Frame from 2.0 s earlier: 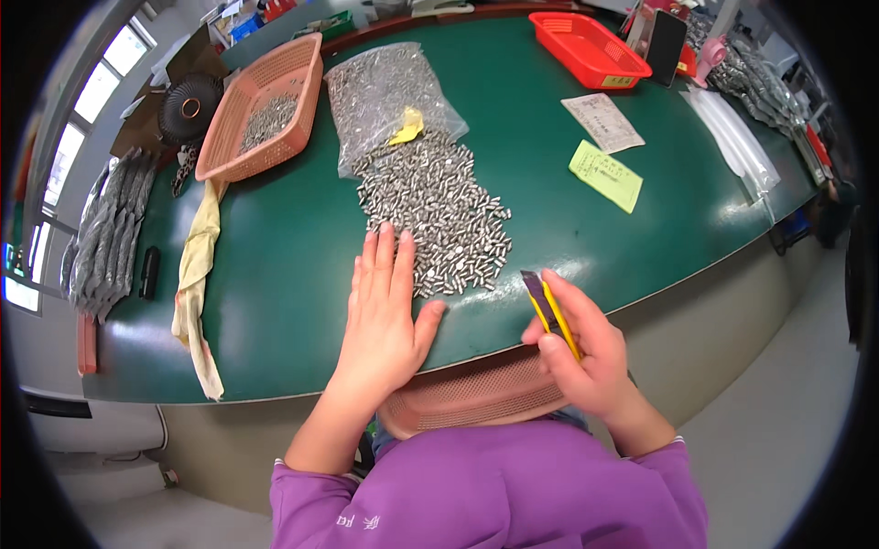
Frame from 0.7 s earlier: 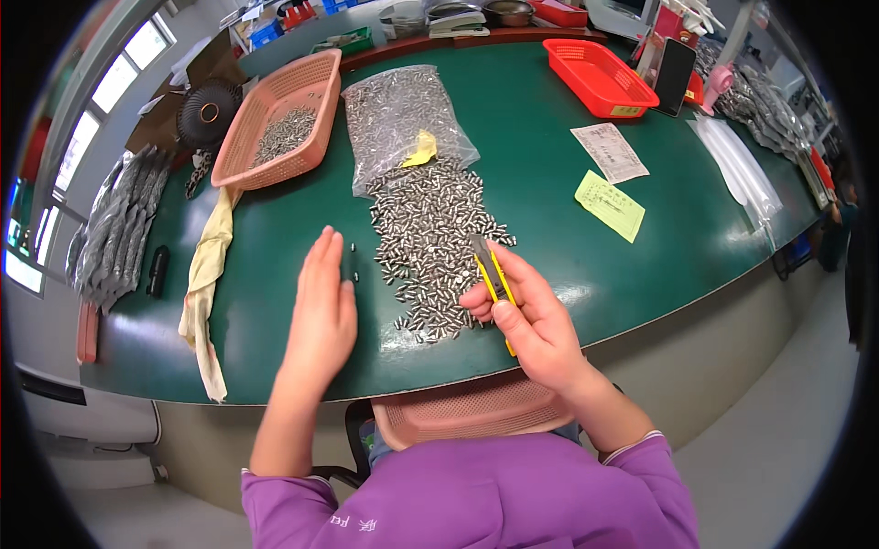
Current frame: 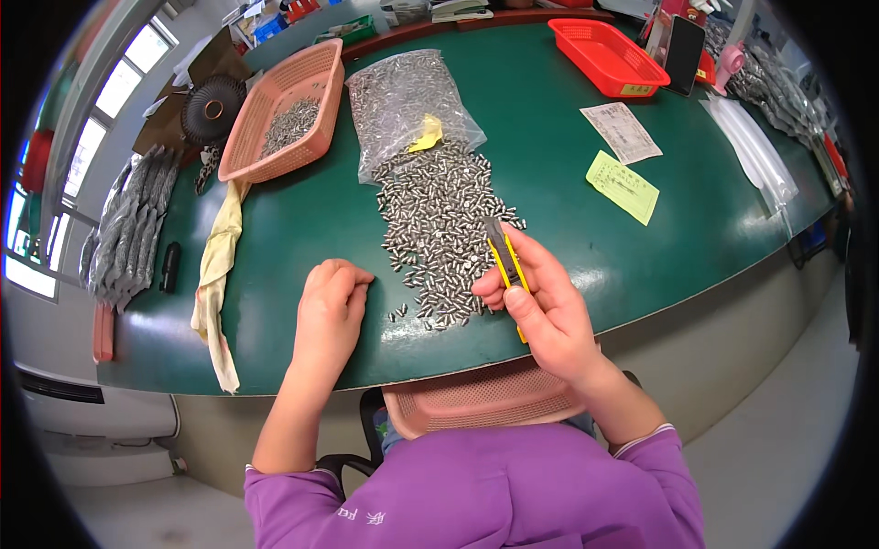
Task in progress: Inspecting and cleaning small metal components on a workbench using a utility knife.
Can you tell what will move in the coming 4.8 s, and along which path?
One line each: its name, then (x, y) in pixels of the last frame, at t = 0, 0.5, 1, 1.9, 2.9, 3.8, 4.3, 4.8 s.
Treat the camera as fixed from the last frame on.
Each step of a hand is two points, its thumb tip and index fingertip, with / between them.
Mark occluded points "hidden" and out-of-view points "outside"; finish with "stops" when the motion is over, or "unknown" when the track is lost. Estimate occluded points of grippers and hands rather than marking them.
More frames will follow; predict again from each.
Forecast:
yellow utility knife: (511, 273) (508, 271) (499, 272) (538, 333) (465, 360) (482, 375) (471, 357) (467, 355)
small metal pin: hidden hidden hidden (427, 338) (449, 355) (456, 379) hidden hidden
left hand: (361, 286)/(363, 279) (370, 307)/(377, 277) (390, 318)/(391, 308) (419, 341)/(420, 331) (442, 361)/(438, 353) (444, 378)/(442, 363) (421, 336)/(413, 329) (416, 339)/(412, 330)
right hand: (506, 292)/(499, 228) (505, 292)/(498, 226) (497, 298)/(488, 232) (536, 356)/(523, 288) (490, 405)/(471, 353) (500, 397)/(474, 352) stops

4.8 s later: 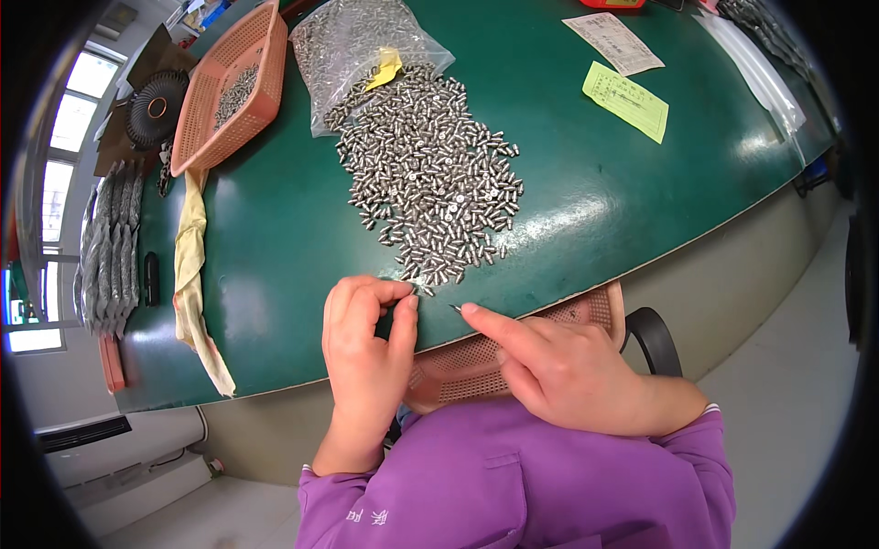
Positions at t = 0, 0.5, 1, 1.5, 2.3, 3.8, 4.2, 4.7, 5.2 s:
yellow utility knife: (470, 316) (451, 322) (445, 321) (446, 320) (456, 313) (486, 330) (486, 336) (467, 321) (458, 320)
small metal pin: (415, 290) (435, 316) (435, 317) (435, 316) hidden hidden hidden hidden hidden
small metal pin: hidden hidden hidden hidden hidden (427, 291) (445, 311) stops
left hand: (409, 304)/(401, 295) (425, 323)/(418, 317) (425, 323)/(418, 319) (425, 322)/(418, 318) (426, 310)/(419, 308) (422, 295)/(415, 294) (435, 315)/(433, 306) (433, 321)/(428, 311) (434, 322)/(427, 317)
right hand: (513, 354)/(472, 308) (501, 364)/(456, 317) (498, 378)/(457, 312) (490, 372)/(457, 310) (491, 364)/(464, 305) (506, 355)/(478, 300) (504, 362)/(476, 306) (501, 366)/(474, 309) (498, 371)/(465, 313)

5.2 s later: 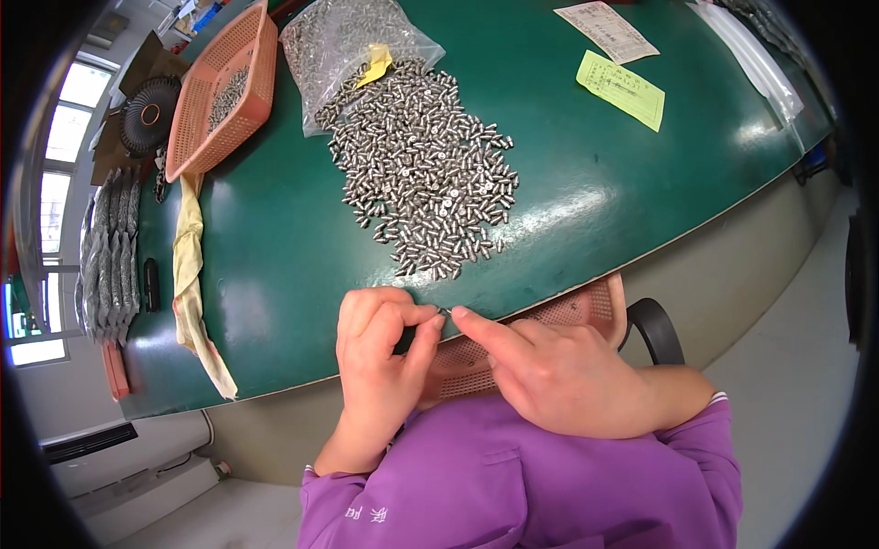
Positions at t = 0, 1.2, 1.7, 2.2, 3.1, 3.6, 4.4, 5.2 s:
yellow utility knife: (456, 317) (489, 330) (458, 314) (454, 314) (452, 312) (461, 318) (461, 315) (487, 323)
left hand: (433, 319)/(425, 315) (423, 314)/(424, 306) (428, 322)/(419, 309) (421, 318)/(418, 307) (426, 317)/(418, 312) (435, 344)/(431, 326) (426, 313)/(419, 314) (426, 316)/(419, 308)
right hand: (498, 367)/(463, 309) (508, 358)/(478, 301) (499, 361)/(469, 303) (499, 360)/(462, 309) (495, 359)/(465, 300) (505, 360)/(468, 304) (499, 360)/(473, 300) (514, 344)/(478, 301)

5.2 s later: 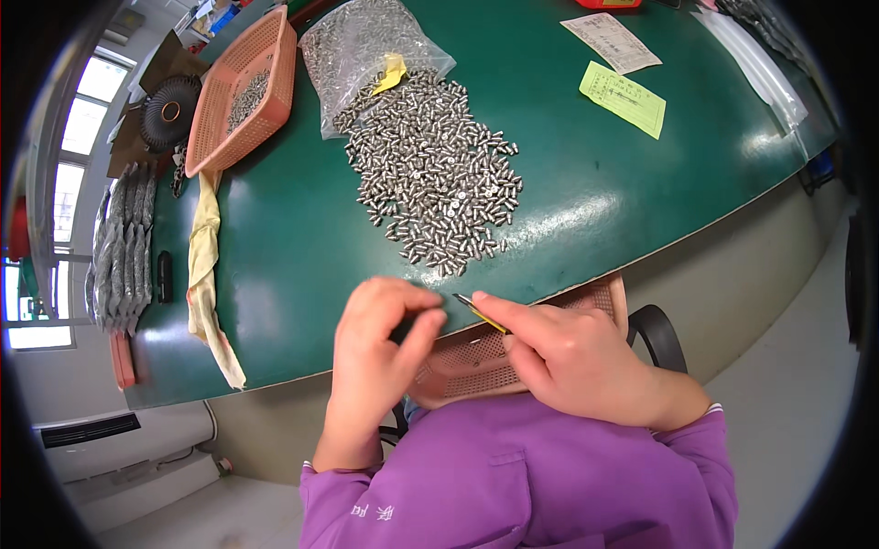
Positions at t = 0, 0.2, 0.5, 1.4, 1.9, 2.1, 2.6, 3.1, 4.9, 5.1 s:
yellow utility knife: (490, 320) (489, 319) (492, 318) (464, 310) (463, 308) (490, 314) (489, 320) (491, 319) (466, 316) (462, 313)
small metal pin: hidden (418, 262) (434, 298) (444, 301) (446, 306) hidden hidden hidden hidden hidden
small metal pin: hidden hidden hidden hidden hidden hidden (410, 276) (422, 294) (443, 308) (445, 306)
left hand: (432, 313)/(426, 304) (410, 274)/(405, 263) (422, 305)/(417, 300) (436, 308)/(427, 308) (436, 316)/(428, 313) (428, 313)/(419, 301) (399, 282)/(393, 279) (416, 299)/(412, 290) (438, 314)/(426, 316) (438, 314)/(426, 317)
right hand: (516, 341)/(482, 298) (512, 346)/(484, 294) (518, 342)/(484, 295) (502, 353)/(475, 298) (504, 352)/(473, 299) (519, 340)/(483, 295) (512, 344)/(486, 293) (511, 346)/(487, 293) (499, 362)/(473, 304) (502, 364)/(470, 304)

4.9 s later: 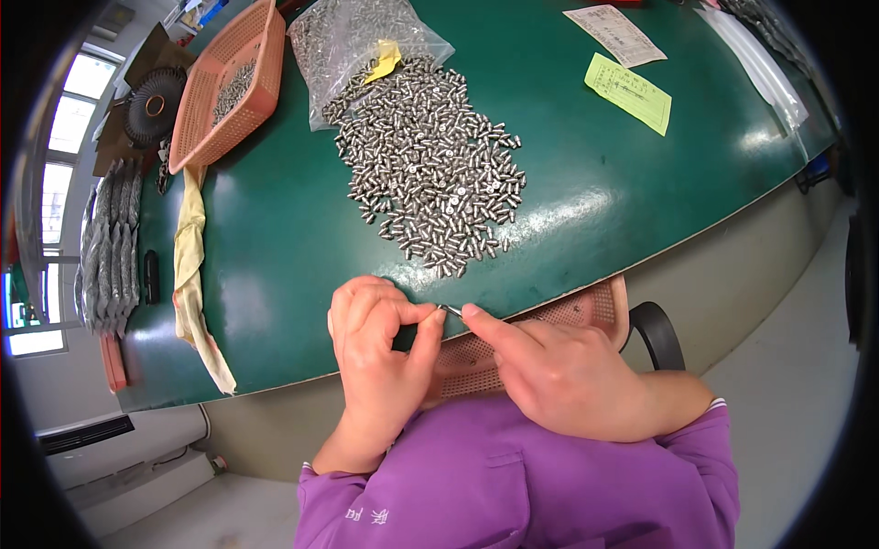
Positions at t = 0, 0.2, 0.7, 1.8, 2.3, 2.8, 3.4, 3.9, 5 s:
yellow utility knife: (466, 317) (461, 314) (488, 317) (462, 303) (476, 307) (468, 308) (496, 320) (475, 305) (515, 308)
small metal pin: hidden hidden (425, 275) (443, 300) (438, 290) (447, 297) hidden hidden hidden
left hand: (435, 314)/(423, 317) (435, 314)/(423, 318) (419, 287)/(414, 276) (435, 315)/(426, 310) (429, 297)/(418, 290) (437, 306)/(432, 304) (448, 323)/(443, 315) (437, 303)/(431, 301) (448, 301)/(444, 288)
right hand: (500, 364)/(474, 305) (502, 367)/(470, 305) (511, 351)/(486, 294) (508, 355)/(475, 295) (511, 351)/(488, 292) (504, 356)/(480, 296) (515, 350)/(489, 292) (511, 351)/(488, 292) (543, 337)/(511, 287)

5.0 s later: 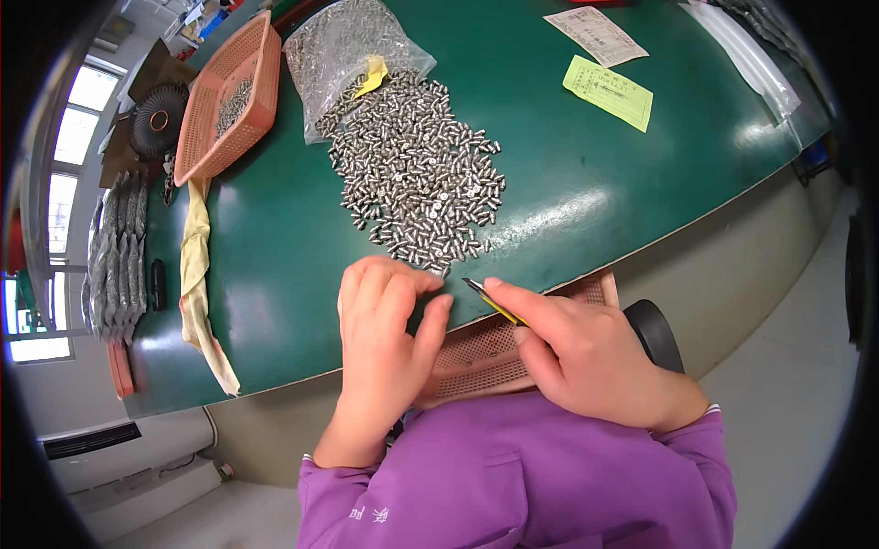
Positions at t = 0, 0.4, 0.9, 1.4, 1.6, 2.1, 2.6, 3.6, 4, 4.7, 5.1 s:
yellow utility knife: (500, 307) (491, 318) (460, 309) (454, 306) (454, 306) (481, 317) (458, 305) (454, 306) (484, 318) (481, 314) (462, 302)
small metal pin: (444, 274) (439, 286) (434, 300) (435, 300) (437, 302) hidden hidden hidden hidden hidden hidden
small metal pin: hidden hidden hidden hidden hidden (431, 279) (431, 300) (437, 301) (455, 321) stops
left hand: (437, 302)/(431, 290) (433, 306)/(435, 296) (425, 309)/(421, 300) (427, 309)/(420, 305) (431, 315)/(424, 311) (428, 289)/(416, 283) (426, 309)/(420, 299) (431, 310)/(422, 309) (439, 322)/(426, 306) (432, 307)/(431, 297) (420, 305)/(414, 290)
right hand: (529, 335)/(494, 287) (514, 344)/(487, 294) (497, 353)/(470, 298) (496, 359)/(465, 295) (500, 354)/(466, 294) (505, 345)/(478, 293) (495, 351)/(468, 294) (494, 353)/(465, 295) (507, 343)/(478, 292) (504, 347)/(478, 290) (496, 350)/(473, 290)

